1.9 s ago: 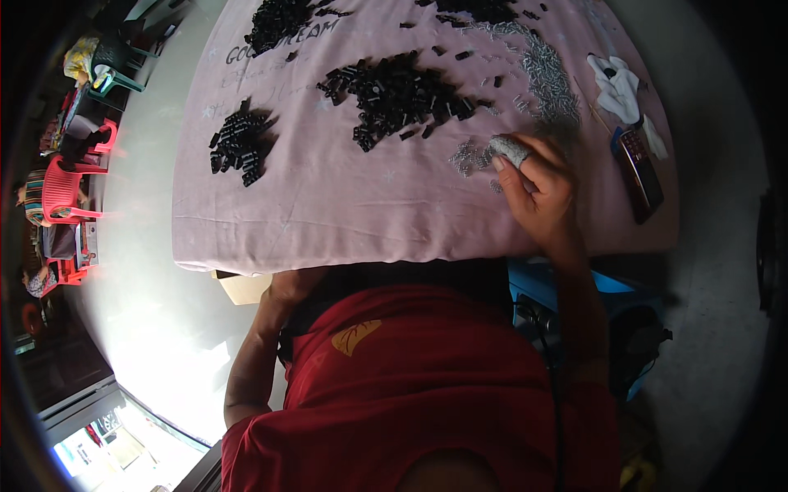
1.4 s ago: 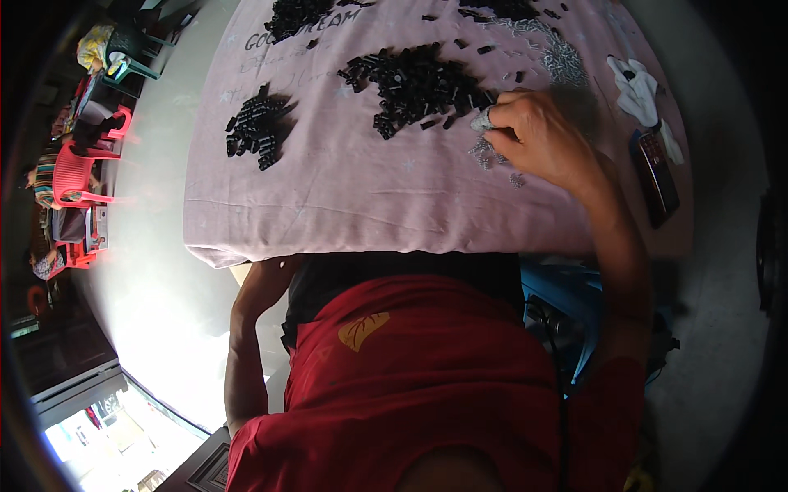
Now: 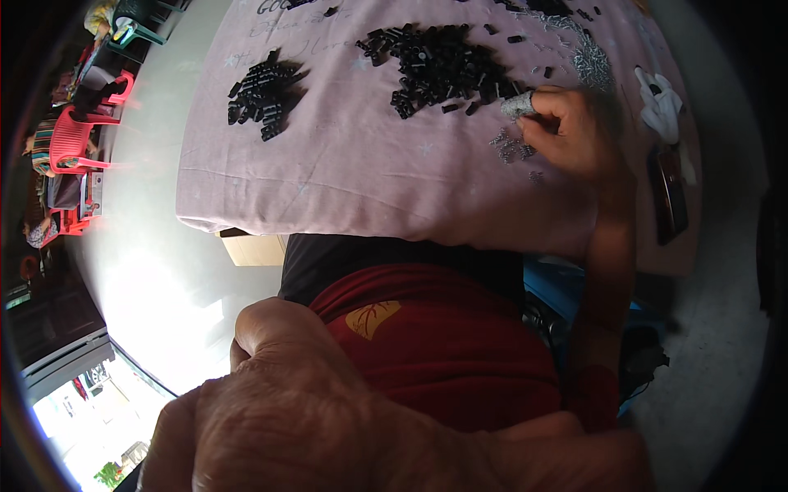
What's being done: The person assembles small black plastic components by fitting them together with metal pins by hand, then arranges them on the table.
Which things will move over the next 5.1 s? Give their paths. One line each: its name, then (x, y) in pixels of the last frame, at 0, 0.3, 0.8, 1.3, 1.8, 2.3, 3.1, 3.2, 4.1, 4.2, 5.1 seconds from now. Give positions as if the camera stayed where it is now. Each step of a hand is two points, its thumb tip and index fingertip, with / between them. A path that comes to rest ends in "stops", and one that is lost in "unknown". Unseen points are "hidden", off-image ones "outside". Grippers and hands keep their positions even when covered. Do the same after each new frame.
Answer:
left hand: (223, 426)/(323, 434) (224, 415)/(324, 430) (215, 375)/(306, 423) (188, 255)/(263, 377) (450, 115)/(446, 100) (453, 117)/(451, 98) (419, 88)/(411, 66) (417, 89)/(410, 67) (419, 75)/(413, 69) (414, 62)/(419, 63) (384, 45)/(391, 50)
right hand: (530, 120)/(548, 124) (536, 123)/(558, 129) (530, 137)/(552, 135) (538, 129)/(561, 129) (526, 137)/(542, 133) (522, 121)/(527, 117) (474, 67)/(474, 72) (473, 68)/(474, 72) (472, 70)/(473, 72) (475, 64)/(471, 62) (463, 72)/(452, 59)

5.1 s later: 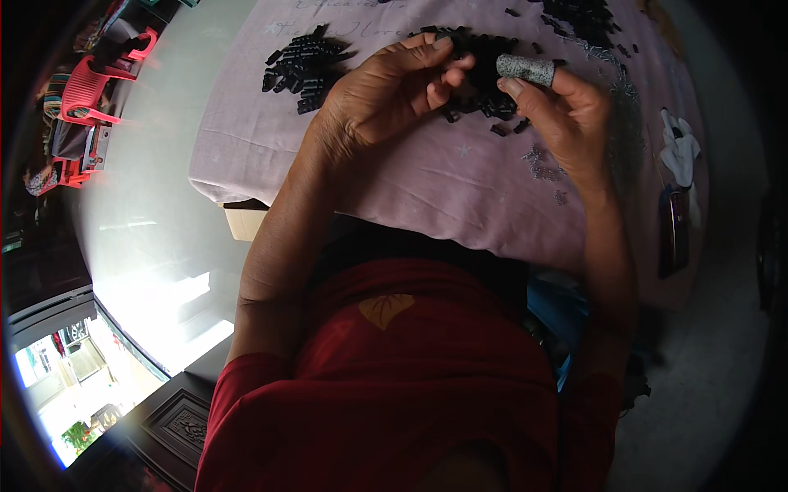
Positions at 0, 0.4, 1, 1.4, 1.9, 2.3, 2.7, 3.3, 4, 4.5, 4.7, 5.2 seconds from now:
small black plastic component: (457, 52) (472, 68) (486, 78) (486, 75) (467, 58) (472, 62) (488, 79) (489, 80) (491, 81) (492, 80) (492, 79) (501, 84)
left hand: (441, 43)/(447, 48) (448, 55)/(459, 55) (464, 74)/(477, 70) (464, 69)/(476, 70) (445, 52)/(454, 54) (452, 58)/(463, 59) (468, 74)/(480, 75) (471, 75)/(483, 76) (473, 77)/(485, 77) (474, 77)/(486, 78) (473, 76)/(485, 76) (481, 83)/(486, 79)
right hand: (512, 84)/(504, 70) (511, 76)/(507, 67) (502, 82)/(498, 67) (500, 82)/(497, 66) (502, 136)/(524, 134) (511, 107)/(516, 112) (523, 76)/(513, 82) (512, 72)/(503, 56) (512, 76)/(503, 56) (514, 76)/(506, 51) (513, 82)/(505, 59) (518, 88)/(511, 64)

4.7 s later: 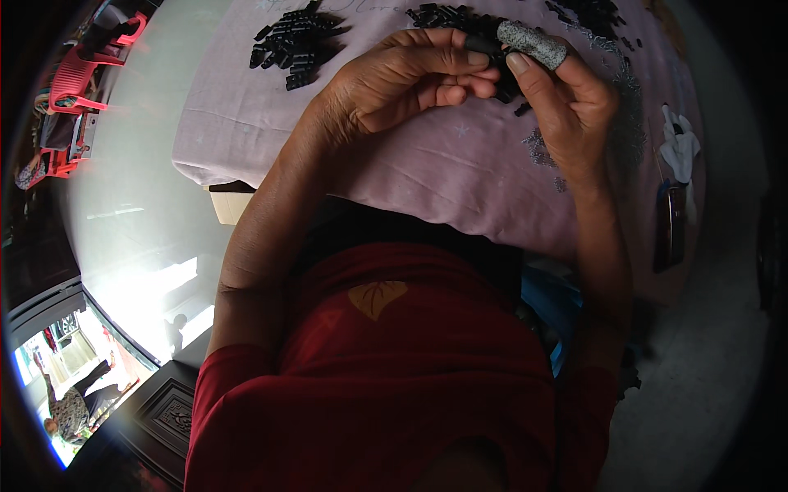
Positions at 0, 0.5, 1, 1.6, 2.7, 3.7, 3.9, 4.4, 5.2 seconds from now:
right hand: (518, 63)/(511, 39) (523, 69)/(517, 44) (518, 69)/(511, 55) (521, 75)/(516, 60) (510, 65)/(505, 51) (503, 68)/(498, 52) (510, 65)/(499, 53) (475, 82)/(495, 41) (482, 76)/(497, 40)

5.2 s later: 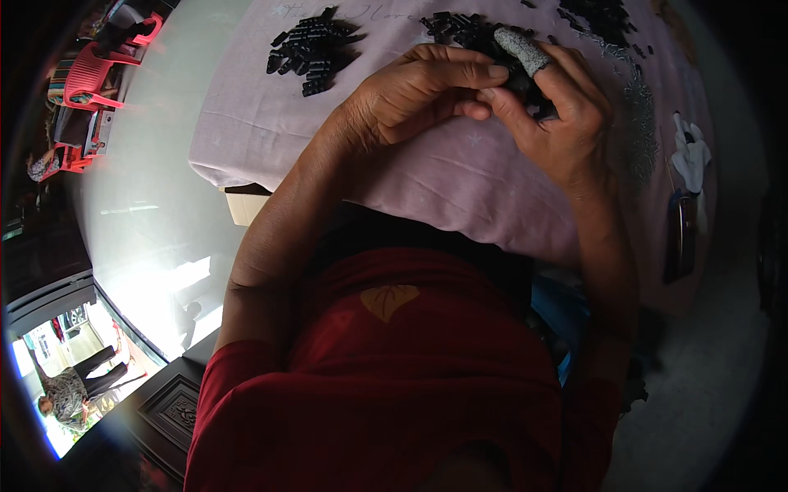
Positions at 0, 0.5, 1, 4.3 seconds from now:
right hand: (495, 86)/(509, 49) (497, 88)/(522, 83) (495, 94)/(522, 95) (485, 88)/(508, 99)

